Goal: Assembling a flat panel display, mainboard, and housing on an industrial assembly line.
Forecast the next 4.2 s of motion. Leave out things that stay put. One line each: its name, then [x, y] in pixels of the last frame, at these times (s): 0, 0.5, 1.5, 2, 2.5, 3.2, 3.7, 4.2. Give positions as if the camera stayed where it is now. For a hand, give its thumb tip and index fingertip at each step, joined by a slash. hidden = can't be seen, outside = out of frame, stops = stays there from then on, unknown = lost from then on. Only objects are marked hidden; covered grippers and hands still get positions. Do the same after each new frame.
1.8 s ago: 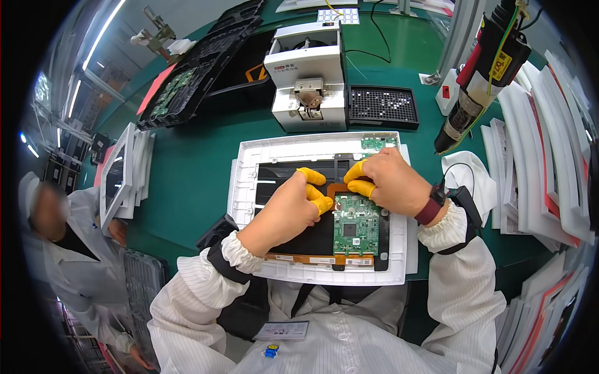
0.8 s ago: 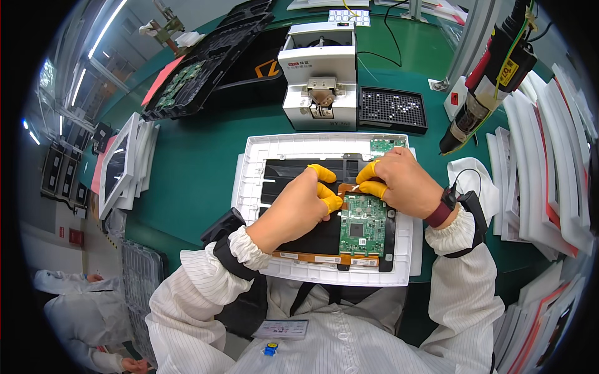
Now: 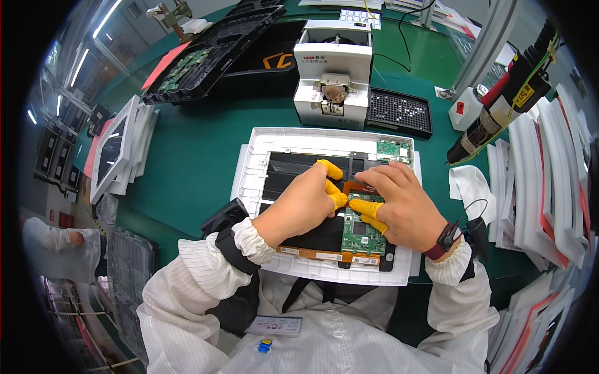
orange flex ribbon cable: [354, 186] [354, 185] [365, 187] stops
left hand: [333, 199]/[334, 177] [338, 199]/[335, 179] [359, 162]/[361, 151] [370, 153]/[372, 146] [356, 172]/[374, 163] [351, 175]/[366, 168] [347, 176]/[356, 173] [349, 175]/[365, 165]
right hand: [379, 219]/[377, 213] [385, 209]/[382, 203] [400, 189]/[401, 181] [398, 197]/[398, 189] [398, 194]/[397, 190] [393, 196]/[396, 188] stops

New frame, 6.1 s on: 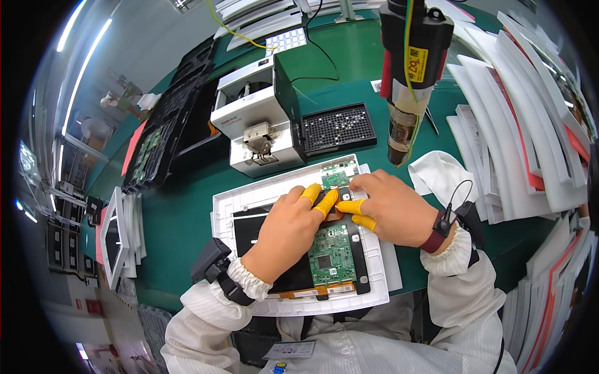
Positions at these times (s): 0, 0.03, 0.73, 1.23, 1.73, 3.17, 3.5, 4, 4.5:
white display housing with green circuit boards: [298, 238] [298, 238] [298, 238] [298, 238] [298, 238] [293, 241] [297, 264] [380, 326] hidden
orange flex ribbon cable: [335, 215] [335, 215] [335, 212] [336, 212] [333, 214] [318, 243] stops
left hand: [310, 224]/[319, 209] [312, 224]/[319, 210] [319, 219]/[322, 206] [317, 218]/[322, 204] [314, 211]/[320, 195] [217, 266]/[217, 247] [218, 270]/[227, 259] [198, 281]/[224, 259] unknown
right hand: [365, 218]/[358, 209] [364, 220]/[358, 208] [361, 196]/[350, 186] [363, 189]/[357, 185] [361, 188]/[356, 182] [387, 235]/[397, 213] [376, 265]/[393, 232] outside/[467, 328] unknown

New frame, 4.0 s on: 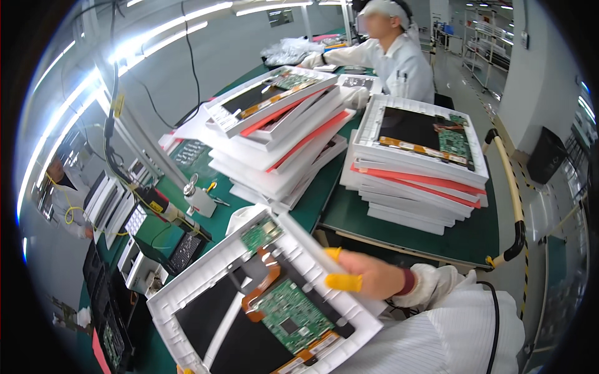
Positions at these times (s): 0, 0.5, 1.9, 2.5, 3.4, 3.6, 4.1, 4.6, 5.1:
white display housing with green circuit boards: [262, 309] [422, 123] [407, 125] stops
left hand: [178, 370]/[186, 355] [268, 199]/[307, 180] [265, 304]/[270, 292] outside unknown
right hand: [329, 279]/[311, 259] [510, 148]/[493, 138] [445, 193]/[444, 178] [261, 305]/[265, 303] [260, 307]/[262, 304] [261, 307]/[262, 302] [259, 310]/[261, 304] [259, 311]/[260, 306] [249, 339]/[247, 335]

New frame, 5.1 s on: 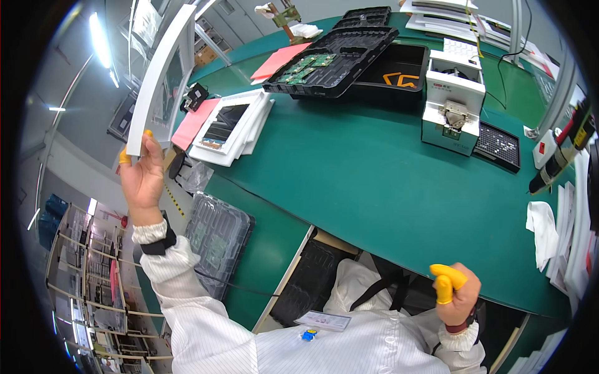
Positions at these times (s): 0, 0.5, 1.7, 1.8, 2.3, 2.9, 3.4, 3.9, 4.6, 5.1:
white display housing with bare black panel: [164, 79] [180, 95] [485, 42] [489, 51] hidden hidden [480, 115] [453, 55] [454, 67] [453, 44]
white foam sheet: hidden hidden [265, 80] [265, 80] [265, 80] [265, 80] [265, 80] [265, 80] [265, 80] [271, 91]
left hand: [129, 145]/[142, 133] [264, 208]/[273, 171] [292, 157]/[300, 149] [271, 144]/[279, 138] [203, 126]/[239, 101] [240, 113]/[277, 107] [349, 121]/[375, 116] [317, 111]/[338, 120] [285, 74]/[290, 78] [295, 91]/[294, 95]
right hand: [435, 277]/[437, 270] [382, 199]/[389, 148] unknown

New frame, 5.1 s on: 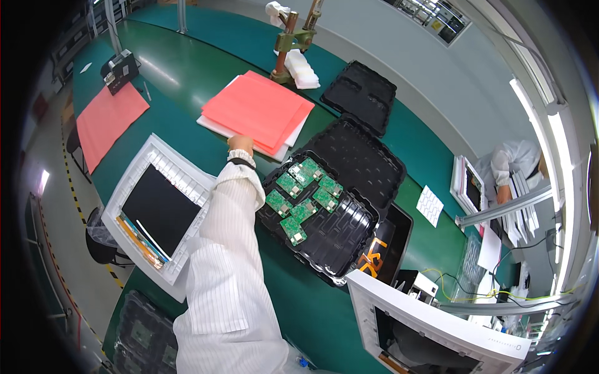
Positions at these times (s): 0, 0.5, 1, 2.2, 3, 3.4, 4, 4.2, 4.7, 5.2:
white display housing with bare black panel: [431, 341] [430, 340] [419, 349] [399, 340] [311, 344] [306, 324] [301, 331] [303, 345] [321, 355] [343, 348]
stack of pink foam sheets: [258, 110] [259, 110] [239, 101] [254, 111] stops
white foam sheet: [234, 130] [245, 130] [213, 110] [284, 326] [320, 295] [315, 288] [319, 299] [320, 315] [345, 326] [365, 317]
left hand: [260, 143]/[257, 143] [238, 123]/[233, 129] [197, 89]/[184, 92] [305, 358]/[301, 349] [254, 343]/[255, 337] [247, 322]/[247, 319] [241, 325]/[239, 320] [244, 341]/[243, 336] [271, 347]/[269, 340] [296, 336]/[293, 329]
right hand: outside outside outside outside/[469, 363] [366, 346]/[366, 340] [359, 333]/[360, 326] [349, 342]/[353, 337] [351, 357]/[355, 352] [360, 370]/[363, 368] [375, 367]/[378, 364]

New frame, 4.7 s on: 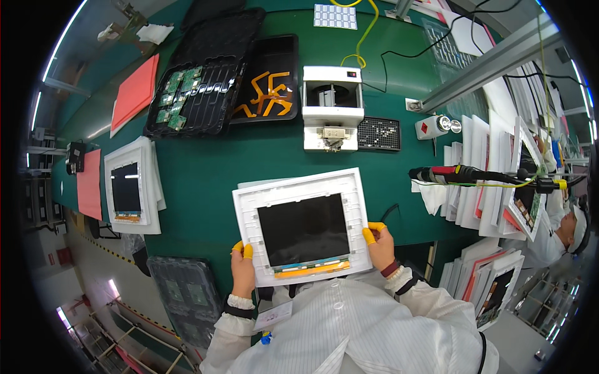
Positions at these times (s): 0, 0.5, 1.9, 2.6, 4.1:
white display housing with bare black panel: [303, 229] [325, 209] [329, 207] [326, 203] [339, 215]
white foam sheet: [285, 180] [307, 160] hidden hidden hidden
black cable: [390, 209] hidden hidden [390, 242] [420, 282]
left hand: [250, 246]/[249, 241] [266, 221]/[262, 216] [284, 248]/[259, 217] [284, 258]/[256, 221] [347, 246]/[362, 242]
right hand: [364, 229]/[367, 225] [383, 218]/[386, 212] [366, 246]/[385, 220] [391, 245]/[396, 237] [432, 289]/[434, 283]

